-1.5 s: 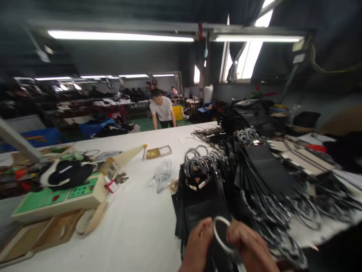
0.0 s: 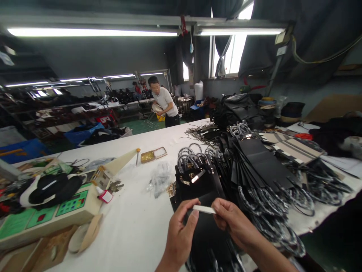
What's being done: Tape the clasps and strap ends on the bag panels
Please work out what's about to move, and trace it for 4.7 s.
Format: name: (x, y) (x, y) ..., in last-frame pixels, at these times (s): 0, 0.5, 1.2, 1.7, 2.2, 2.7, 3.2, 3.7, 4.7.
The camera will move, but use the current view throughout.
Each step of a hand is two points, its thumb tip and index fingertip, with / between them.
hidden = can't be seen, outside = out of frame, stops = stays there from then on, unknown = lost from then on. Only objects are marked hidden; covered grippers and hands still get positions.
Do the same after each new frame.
roll of tape: (204, 209) (192, 201) (191, 211) (201, 222) (197, 219) (193, 219) (193, 219) (187, 194) (186, 188)
left hand: (197, 211)/(197, 202) (197, 215)/(199, 211) (198, 224)/(201, 221) (204, 222)/(209, 218) (200, 217)/(205, 218) (197, 215)/(202, 218) (193, 205)/(195, 208) (184, 185)/(187, 186) (183, 178)/(186, 180)
right hand: (213, 201)/(218, 215) (205, 206)/(201, 203) (207, 219)/(210, 224) (210, 219)/(211, 223) (205, 216)/(203, 213) (203, 214)/(204, 218) (193, 182)/(193, 185) (194, 173)/(193, 172) (194, 167)/(193, 165)

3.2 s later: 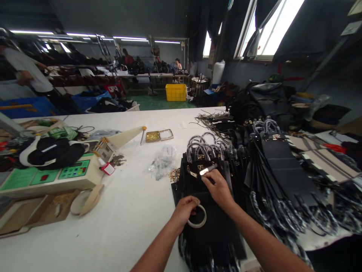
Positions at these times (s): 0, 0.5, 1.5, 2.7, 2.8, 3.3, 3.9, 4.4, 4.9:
roll of tape: (197, 216) (193, 189) (194, 183) (192, 187) (197, 187) (192, 191) (182, 187) (173, 191) (171, 195)
black bag panel with handles and gold clasp: (210, 215) (210, 215) (210, 215) (210, 215) (210, 215) (210, 215) (210, 215) (198, 209) (198, 210)
left hand: (199, 201)/(199, 204) (192, 178)/(194, 179) (192, 170)/(195, 173) (195, 188)/(195, 179) (198, 192)/(196, 177) (199, 197)/(202, 181) (184, 176)/(184, 179) (172, 179)/(173, 181) (168, 183)/(168, 185)
right hand: (203, 178)/(203, 181) (206, 167)/(204, 167) (206, 161)/(205, 158) (204, 186)/(201, 183) (203, 189)/(200, 186) (207, 195)/(206, 199) (217, 167)/(217, 170) (207, 155)/(207, 158) (200, 154)/(199, 156)

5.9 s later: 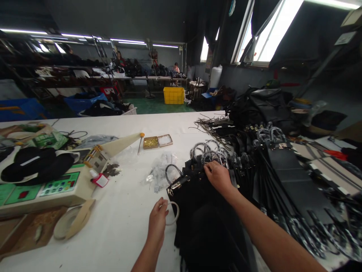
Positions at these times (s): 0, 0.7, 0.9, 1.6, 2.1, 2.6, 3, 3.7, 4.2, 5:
roll of tape: (170, 212) (194, 217) (205, 221) (208, 228) (208, 221) (211, 203) (210, 203) (210, 203) (215, 207) (217, 213)
left hand: (168, 200)/(167, 201) (198, 218)/(191, 197) (207, 226)/(201, 200) (214, 222)/(216, 222) (207, 200)/(207, 205) (213, 193)/(215, 195) (213, 192)/(214, 194) (212, 191)/(215, 193) (215, 189)/(217, 193) (218, 190)/(219, 194)
right hand: (207, 166)/(207, 171) (210, 210)/(206, 205) (213, 220)/(208, 215) (216, 222)/(216, 227) (219, 204)/(220, 208) (220, 179)/(217, 179) (219, 174)/(216, 177) (219, 175)/(217, 177) (218, 185)/(218, 189) (219, 186)/(218, 190)

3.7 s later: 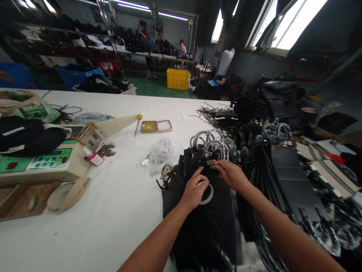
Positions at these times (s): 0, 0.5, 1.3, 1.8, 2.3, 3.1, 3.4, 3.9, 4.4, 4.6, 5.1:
roll of tape: (204, 193) (209, 198) (210, 203) (211, 196) (211, 194) (154, 237) (157, 223) (187, 203) (184, 206) (184, 203) (115, 259)
black bag panel with handles and gold clasp: (198, 220) (198, 220) (198, 220) (198, 220) (198, 220) (192, 225) (189, 210) (206, 206) (193, 205) (196, 204) (127, 236)
black bag panel with handles and gold clasp: (217, 193) (217, 193) (217, 193) (217, 193) (217, 193) (217, 193) (217, 193) (217, 193) (217, 193) (218, 196) (144, 223)
left hand: (208, 182)/(210, 184) (212, 180)/(213, 184) (214, 182)/(215, 185) (212, 176)/(210, 170) (212, 176)/(207, 166) (158, 214)/(160, 217) (160, 207)/(155, 223) (193, 185)/(184, 178) (190, 183)/(185, 182) (190, 183)/(185, 183) (109, 235)/(103, 249)
right hand: (217, 166)/(214, 169) (216, 176)/(215, 180) (216, 178)/(214, 181) (216, 167)/(213, 166) (216, 166)/(215, 165) (195, 195)/(197, 188) (185, 204)/(181, 195) (235, 191)/(235, 193) (220, 188)/(217, 181) (222, 181)/(219, 175) (147, 269)/(129, 251)

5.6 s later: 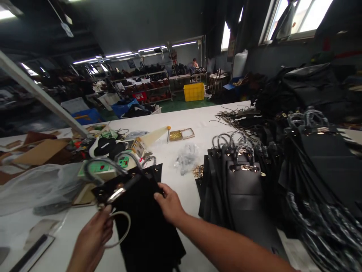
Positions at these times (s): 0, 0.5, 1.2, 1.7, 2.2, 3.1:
roll of tape: (117, 229) (202, 199) (247, 211) (253, 204) (245, 203) (246, 195)
black bag panel with handles and gold clasp: (147, 227) (164, 204) stops
black bag panel with handles and gold clasp: (157, 218) (174, 197) stops
left hand: (121, 206)/(118, 211) (201, 202)/(195, 189) (251, 203)/(253, 207) (251, 189)/(248, 193) (244, 191)/(244, 194) (248, 187)/(247, 191)
right hand: (158, 196)/(158, 187) (205, 199)/(202, 192) (255, 205)/(254, 209) (260, 183)/(257, 186) (256, 173)/(251, 173) (252, 174)/(248, 174)

